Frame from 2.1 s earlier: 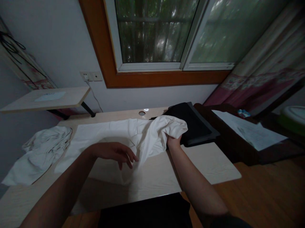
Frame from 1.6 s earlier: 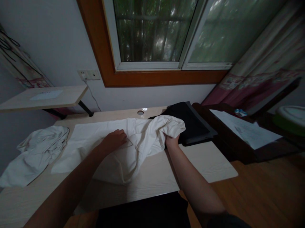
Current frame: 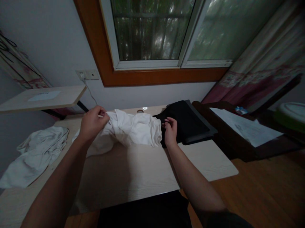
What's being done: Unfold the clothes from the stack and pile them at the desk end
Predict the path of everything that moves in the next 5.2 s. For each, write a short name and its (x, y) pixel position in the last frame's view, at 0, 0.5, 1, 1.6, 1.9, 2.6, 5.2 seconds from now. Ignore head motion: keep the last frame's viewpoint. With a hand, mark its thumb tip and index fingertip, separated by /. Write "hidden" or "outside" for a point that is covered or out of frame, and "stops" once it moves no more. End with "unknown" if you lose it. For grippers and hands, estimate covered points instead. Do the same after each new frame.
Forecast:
white garment: (125, 129) (126, 135) (125, 132) (110, 132) (120, 140) (122, 142) (135, 139)
left hand: (106, 115)/(105, 113) (120, 120)/(119, 118) (102, 107)/(100, 104) unknown
right hand: (167, 123)/(168, 119) (134, 148)/(130, 139) (144, 146)/(142, 145) (140, 145)/(133, 142) (135, 148)/(128, 144) (149, 128)/(150, 121) (140, 134)/(139, 130)

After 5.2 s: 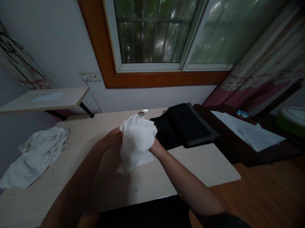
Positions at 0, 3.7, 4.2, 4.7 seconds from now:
white garment: (137, 141) hidden (58, 141) (56, 142)
right hand: (142, 136)/(141, 132) (147, 137)/(142, 132) (152, 135)/(153, 128) (151, 136)/(150, 134)

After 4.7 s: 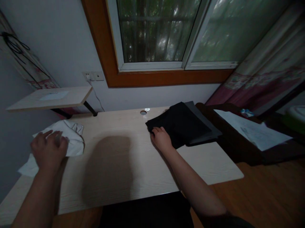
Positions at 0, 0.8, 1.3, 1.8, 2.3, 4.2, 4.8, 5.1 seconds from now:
black T-shirt with pale print: (176, 125) (132, 143) (136, 149) (124, 146) (121, 140) (124, 135) (128, 133) (130, 133)
left hand: (68, 138)/(65, 132) (118, 142)/(124, 137) (119, 146)/(121, 143) (109, 138)/(107, 140) (97, 136)/(96, 138) (95, 133)/(81, 128) (121, 146)/(126, 142) (116, 141)/(118, 134)
right hand: (153, 134)/(152, 132) (140, 146)/(135, 146) (157, 128)/(155, 124) (134, 159)/(131, 159) (139, 152)/(137, 151) (137, 155)/(134, 149) (147, 137)/(143, 137) (164, 127)/(160, 126)

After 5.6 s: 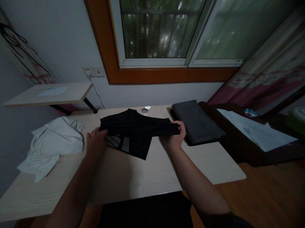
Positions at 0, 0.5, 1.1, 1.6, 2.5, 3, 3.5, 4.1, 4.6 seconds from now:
black T-shirt with pale print: (133, 131) (133, 135) (133, 139) (134, 143) (138, 155) (140, 153) (138, 150) (138, 154) (141, 156)
left hand: (103, 139)/(109, 132) (109, 136)/(112, 134) (122, 145)/(121, 147) (121, 143)/(123, 139) (117, 144)/(119, 144) (115, 141)/(117, 142) (104, 138)/(105, 137) (120, 144)/(122, 141) (129, 146)/(132, 135)
right hand: (165, 125)/(164, 122) (154, 131)/(150, 131) (151, 131)/(148, 132) (149, 132)/(147, 126) (145, 139)/(143, 136) (151, 132)/(151, 134) (162, 123)/(161, 125) (148, 136)/(145, 127) (154, 131)/(152, 120)

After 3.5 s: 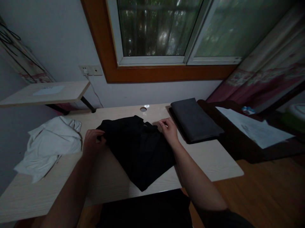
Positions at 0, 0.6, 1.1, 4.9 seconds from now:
black T-shirt with pale print: (137, 149) (137, 152) (140, 155) hidden
left hand: (103, 137)/(103, 136) (119, 143)/(120, 140) (128, 145)/(131, 134) unknown
right hand: (160, 122)/(160, 124) (146, 135)/(143, 126) (153, 130)/(150, 119) (146, 133)/(144, 128)

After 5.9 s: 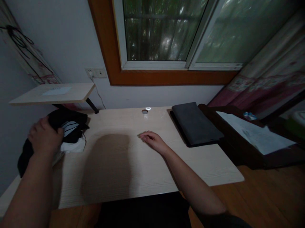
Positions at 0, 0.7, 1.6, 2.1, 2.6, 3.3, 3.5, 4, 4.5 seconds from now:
black T-shirt with pale print: (58, 128) (51, 134) (51, 134) (52, 131) stops
folded grey garment: (195, 123) (195, 123) (195, 123) (195, 123) (195, 123) (196, 122) (196, 122) (181, 119) (150, 122)
left hand: (66, 127)/(50, 118) (89, 129)/(84, 126) (86, 124)/(80, 120) (105, 126)/(105, 120) (111, 131)/(113, 126) stops
right hand: (143, 138)/(140, 137) (143, 139)/(139, 139) (143, 139)/(138, 139) (160, 125)/(159, 122) (175, 124)/(184, 119) (179, 125)/(193, 122) (177, 125)/(191, 121) (162, 127)/(171, 118) (143, 147)/(135, 142)

